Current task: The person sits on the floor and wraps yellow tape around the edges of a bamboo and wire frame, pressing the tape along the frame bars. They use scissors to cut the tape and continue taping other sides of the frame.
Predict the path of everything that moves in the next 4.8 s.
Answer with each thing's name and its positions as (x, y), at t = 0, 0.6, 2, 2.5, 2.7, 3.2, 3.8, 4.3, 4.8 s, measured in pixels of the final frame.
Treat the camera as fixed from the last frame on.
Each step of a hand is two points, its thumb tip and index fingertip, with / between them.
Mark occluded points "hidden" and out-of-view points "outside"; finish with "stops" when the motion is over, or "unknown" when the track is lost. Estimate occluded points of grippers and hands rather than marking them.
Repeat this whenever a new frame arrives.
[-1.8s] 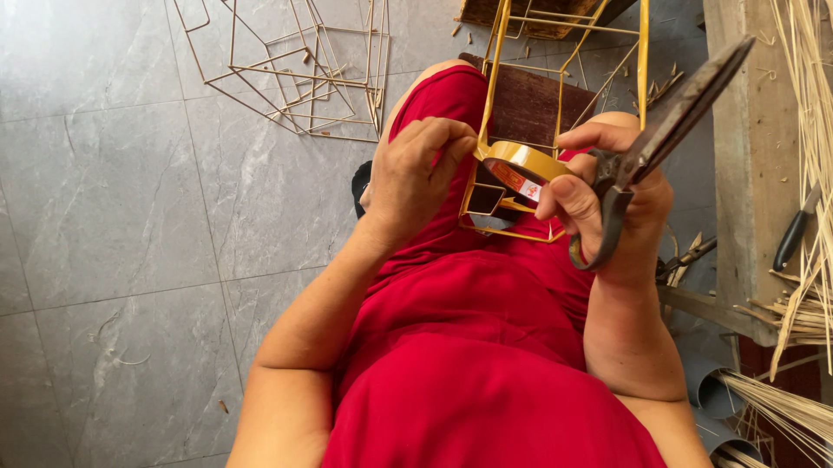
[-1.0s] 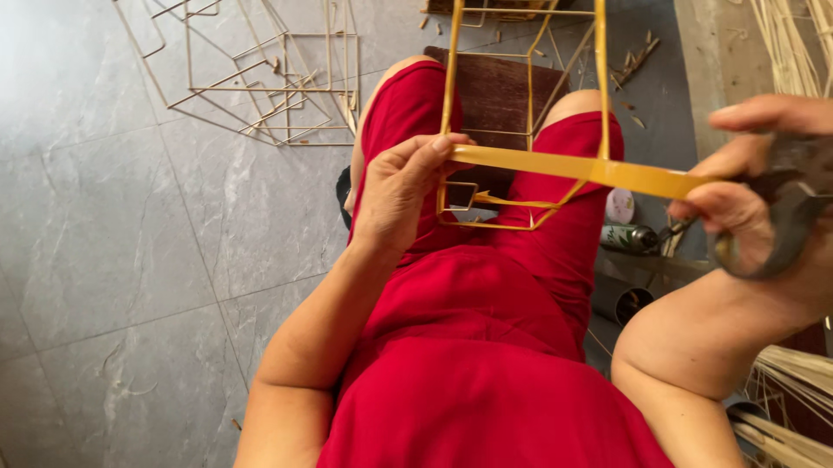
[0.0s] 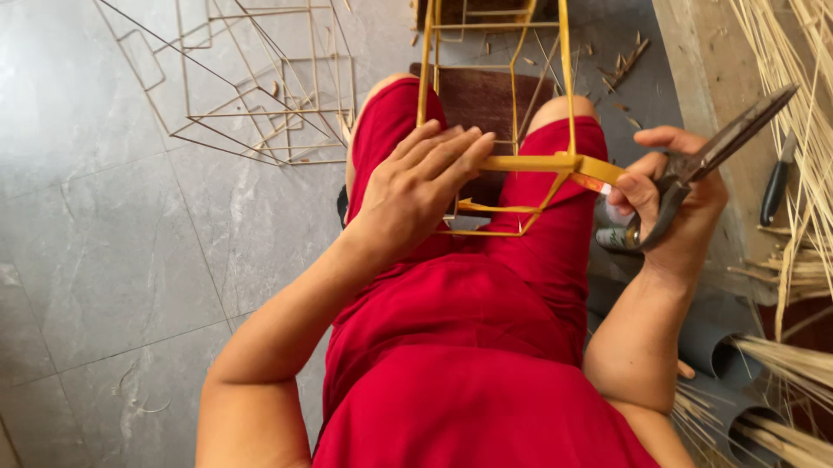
yellow-taped wire frame: (497, 110) (494, 86) (514, 104) (514, 104) (514, 104) (514, 104) (488, 85) (499, 98) (531, 55)
roll of yellow tape: (609, 179) (600, 175) (614, 171) (638, 161) (650, 166) (657, 131) outside outside outside
large metal scissors: (696, 166) (675, 168) (724, 175) (578, 279) (571, 246) (579, 231) (560, 165) (609, 189) (595, 221)
left hand: (465, 174)/(486, 137) (559, 183)/(568, 148) (577, 170)/(590, 167) (585, 164)/(602, 161) (586, 165)/(610, 163) (623, 139)/(640, 129) outside outside outside
right hand: (623, 170)/(647, 146) (619, 169)/(635, 147) (639, 183)/(701, 160) (542, 299)/(552, 270) (538, 269)/(544, 247) (546, 245)/(546, 230) (535, 147)/(550, 148) (566, 184)/(575, 171) (559, 210)/(568, 201)

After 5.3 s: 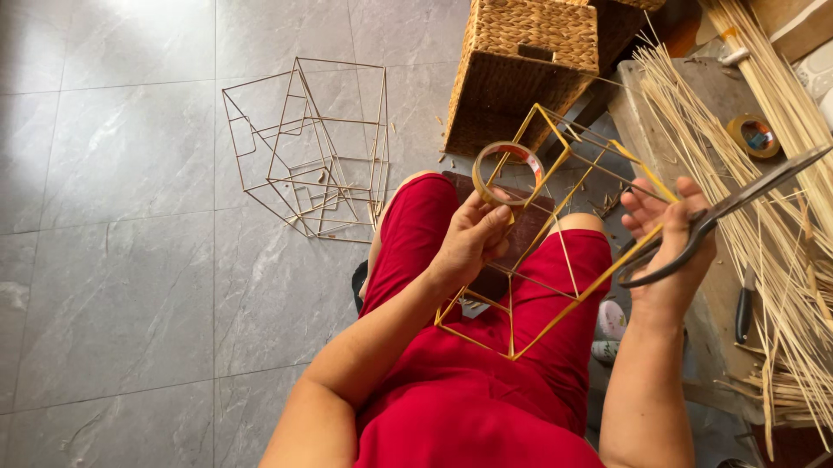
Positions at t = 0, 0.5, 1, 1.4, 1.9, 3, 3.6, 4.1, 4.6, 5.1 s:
yellow-taped wire frame: (553, 227) (571, 159) (545, 183) (544, 186) (544, 186) (544, 186) (545, 190) (564, 172) (531, 179) (532, 180)
roll of yellow tape: (508, 173) (460, 164) (442, 191) (401, 215) (536, 300) (554, 264) (635, 283) (583, 261) (573, 261) (585, 269)
large metal scissors: (709, 217) (699, 212) (645, 250) (708, 285) (641, 325) (663, 277) (704, 310) (646, 277) (634, 273) (633, 272)
left hand: (503, 211)/(506, 201) (460, 198)/(460, 187) (449, 219)/(449, 209) (408, 258)/(410, 245) (467, 279)/(484, 253) (485, 231)/(482, 223) (474, 228)/(471, 221) (504, 224)/(518, 203) (506, 248)/(514, 245) (561, 260)/(555, 250)
right hand: (682, 204)/(680, 184) (645, 200)/(651, 189) (601, 242)/(602, 234) (680, 256)/(673, 259) (581, 341)/(584, 293) (611, 291)/(612, 254) (638, 296)/(675, 273) (596, 266)/(620, 250) (590, 261)/(602, 249) (589, 260)/(598, 249)

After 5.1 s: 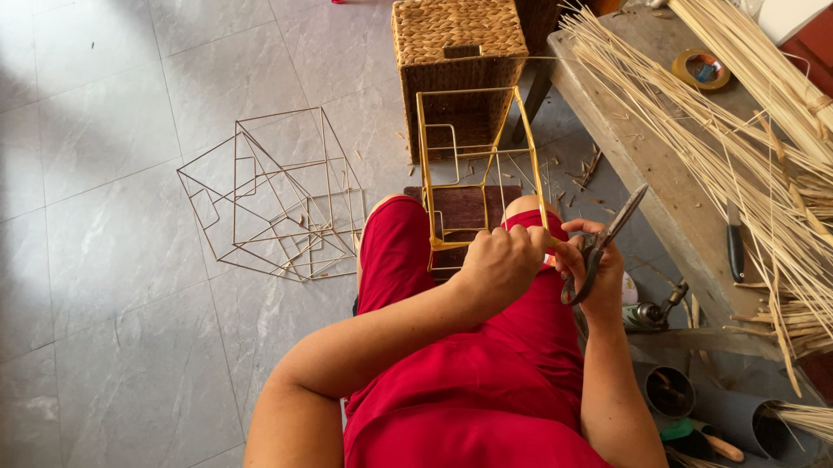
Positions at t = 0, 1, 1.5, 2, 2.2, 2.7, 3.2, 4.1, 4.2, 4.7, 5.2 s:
yellow-taped wire frame: (482, 179) (476, 179) (469, 179) (469, 179) (469, 179) (469, 179) (469, 179) (469, 186) (472, 188) (478, 210) (478, 223)
roll of yellow tape: (557, 252) (555, 253) (567, 258) (577, 242) (585, 240) (603, 237) (605, 238) (374, 98) (383, 117) (378, 154) (393, 215)
large metal scissors: (603, 243) (610, 247) (632, 256) (668, 266) (663, 291) (572, 336) (559, 301) (558, 230) (564, 237) (560, 313) (552, 322)
left hand: (530, 250)/(522, 241) (539, 247)/(518, 230) (545, 249)/(565, 251) (544, 248)/(560, 243) (547, 245)/(561, 243) (558, 246)/(578, 239) (559, 248)/(577, 238) (396, 126)/(394, 120) (398, 139)/(393, 133) (397, 190)/(392, 180) (418, 254)/(413, 243)
right hand: (557, 243)/(565, 228) (566, 250)/(577, 229) (584, 257)/(605, 228) (609, 260)/(651, 232) (617, 297)/(629, 261) (541, 353)/(543, 320) (539, 309)/(526, 292) (526, 231)/(526, 226) (532, 236)/(532, 228) (529, 294)/(533, 289) (528, 310)/(534, 306)

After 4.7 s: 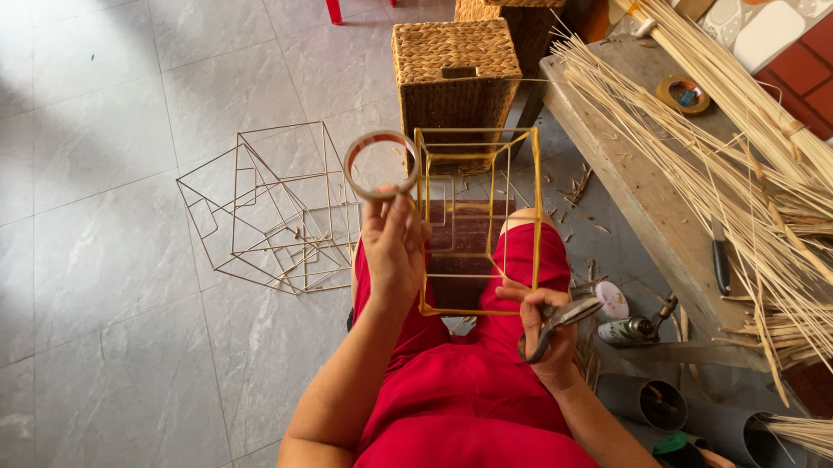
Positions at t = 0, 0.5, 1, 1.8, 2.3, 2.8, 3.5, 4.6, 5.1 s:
roll of yellow tape: (381, 165) (395, 225) (505, 350) (508, 276) (511, 272) (600, 274) (556, 260) (572, 263) (579, 269)
large metal scissors: (557, 322) (548, 332) (625, 348) (594, 283) (594, 265) (665, 283) (620, 263) (635, 258) (636, 263)
left hand: (399, 201)/(394, 191) (419, 263)/(414, 253) (464, 392)/(469, 378) (448, 253)/(452, 239) (465, 256)/(458, 249) (464, 255)/(450, 252) (479, 275)/(492, 250) (527, 263)/(529, 252) (553, 271)/(566, 246)
right hand: (526, 304)/(530, 299) (525, 321)/(531, 317) (564, 367)/(583, 312) (542, 296)/(547, 269) (544, 282)/(545, 257) (608, 280)/(633, 249) (577, 263)/(592, 245) (592, 258)/(607, 247) (593, 264)/(608, 252)

